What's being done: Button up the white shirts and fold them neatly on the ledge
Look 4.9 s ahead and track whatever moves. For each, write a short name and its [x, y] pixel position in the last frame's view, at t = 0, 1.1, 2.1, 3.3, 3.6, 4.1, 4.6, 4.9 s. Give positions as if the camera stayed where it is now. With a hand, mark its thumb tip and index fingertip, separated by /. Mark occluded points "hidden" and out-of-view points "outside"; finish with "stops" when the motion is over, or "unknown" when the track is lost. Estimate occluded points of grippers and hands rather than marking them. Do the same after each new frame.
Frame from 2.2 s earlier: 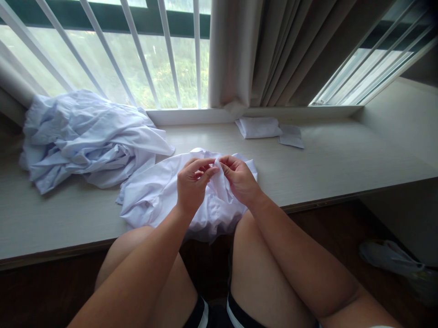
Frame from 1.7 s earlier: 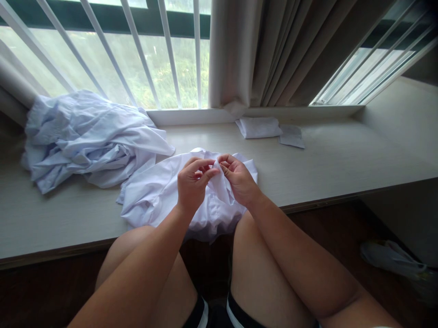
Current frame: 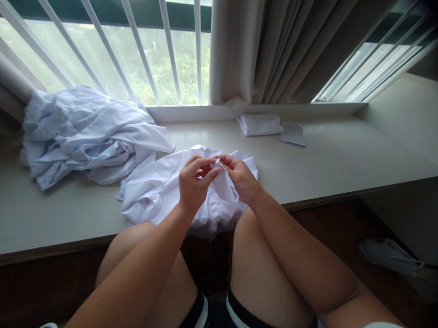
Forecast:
left hand: [223, 168]/[218, 163] [219, 166]/[213, 169] [225, 167]/[215, 166] [217, 166]/[217, 163] [216, 166]/[216, 164] [218, 160]/[213, 165] stops
right hand: [215, 164]/[212, 163] [216, 164]/[217, 164] [219, 164]/[222, 162] [221, 159]/[222, 161] [218, 162]/[221, 166] [219, 158]/[222, 162] [220, 160]/[228, 153] [220, 161]/[226, 153]

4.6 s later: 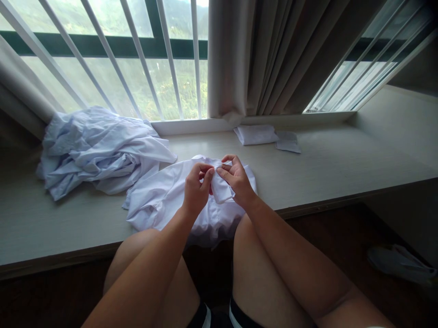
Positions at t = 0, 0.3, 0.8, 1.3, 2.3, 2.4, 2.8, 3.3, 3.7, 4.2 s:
white long-sleeved shirt: [207, 209] [207, 209] [205, 209] [204, 206] [200, 205] [201, 205] [201, 204] [202, 204] [208, 214] [194, 202]
left hand: [214, 169]/[212, 173] [215, 171]/[214, 171] [217, 169]/[213, 169] [215, 168]/[209, 171] [209, 166]/[205, 168] [211, 166]/[206, 168] [215, 170]/[211, 173] [213, 168]/[209, 169] [233, 186]/[230, 163] [153, 193]/[146, 191]
right hand: [217, 168]/[225, 162] [217, 169]/[223, 162] [217, 168]/[222, 163] [221, 163]/[219, 166] [214, 170]/[214, 180] [215, 170]/[214, 180] [215, 172]/[218, 176] [215, 169]/[218, 175] [225, 161]/[227, 164] [240, 157]/[241, 153]

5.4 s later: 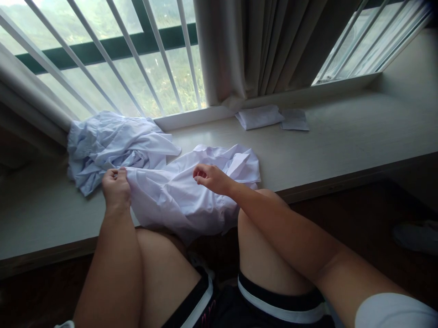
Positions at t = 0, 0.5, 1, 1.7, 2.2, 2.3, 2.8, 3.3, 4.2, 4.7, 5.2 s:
white long-sleeved shirt: [192, 196] [183, 192] [197, 187] [198, 189] [199, 188] [199, 186] [203, 186] [202, 194] [213, 191] [212, 185] [214, 202]
left hand: [129, 167]/[127, 174] [151, 151]/[149, 155] [192, 151]/[190, 157] [190, 153]/[187, 151] [186, 151]/[179, 147] [194, 159]/[186, 147] [134, 152]/[134, 156] [130, 173]/[139, 172] [197, 158]/[198, 149] [196, 162]/[189, 160] [187, 166]/[188, 158]
right hand: [197, 180]/[195, 180] [184, 195]/[186, 192] [204, 153]/[202, 157] [201, 165]/[213, 166] [194, 167]/[202, 172] [196, 163]/[206, 171] [216, 163]/[216, 158] [240, 160]/[235, 160] [223, 153]/[215, 141] [222, 156]/[222, 154] [221, 143]/[227, 136]

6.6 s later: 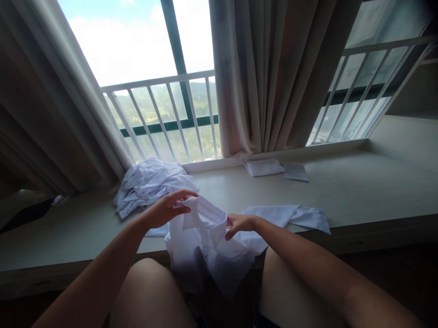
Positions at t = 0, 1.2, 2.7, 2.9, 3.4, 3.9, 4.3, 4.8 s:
white long-sleeved shirt: [209, 244] [225, 213] [223, 216] [224, 218] [222, 217] [219, 223] [217, 222] [220, 219]
left hand: [191, 208]/[196, 197] [186, 192]/[183, 196] [198, 186]/[199, 182] [214, 188]/[213, 183] [194, 206]/[189, 199] [191, 214]/[191, 206] [197, 221]/[194, 212] [198, 220]/[195, 211]
right hand: [227, 239]/[215, 230] [253, 169]/[255, 173] [223, 186]/[225, 180] [219, 193]/[221, 185] [273, 197]/[276, 190] [297, 197]/[298, 191] [324, 204]/[325, 193] [322, 174]/[321, 174]

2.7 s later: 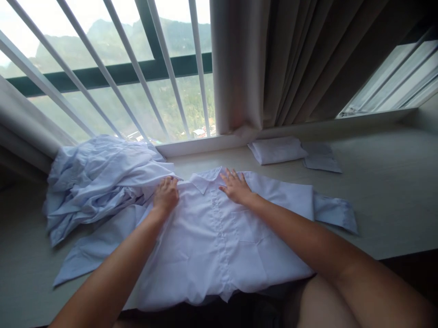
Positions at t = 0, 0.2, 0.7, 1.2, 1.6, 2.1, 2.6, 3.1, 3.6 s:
white long-sleeved shirt: [220, 237] [222, 240] [220, 242] [214, 239] [211, 236] [215, 243] [209, 238] [209, 237] [215, 244]
left hand: [179, 187]/[180, 180] [205, 192]/[203, 180] [172, 226]/[165, 211] [166, 247]/[167, 227] [179, 254]/[174, 234] stops
right hand: [220, 187]/[222, 174] [214, 198]/[216, 184] [298, 206]/[300, 192] [336, 206]/[334, 194] [377, 219]/[378, 200] [402, 177]/[393, 175] outside/[430, 227] [427, 245]/[414, 223] [312, 220]/[307, 202]

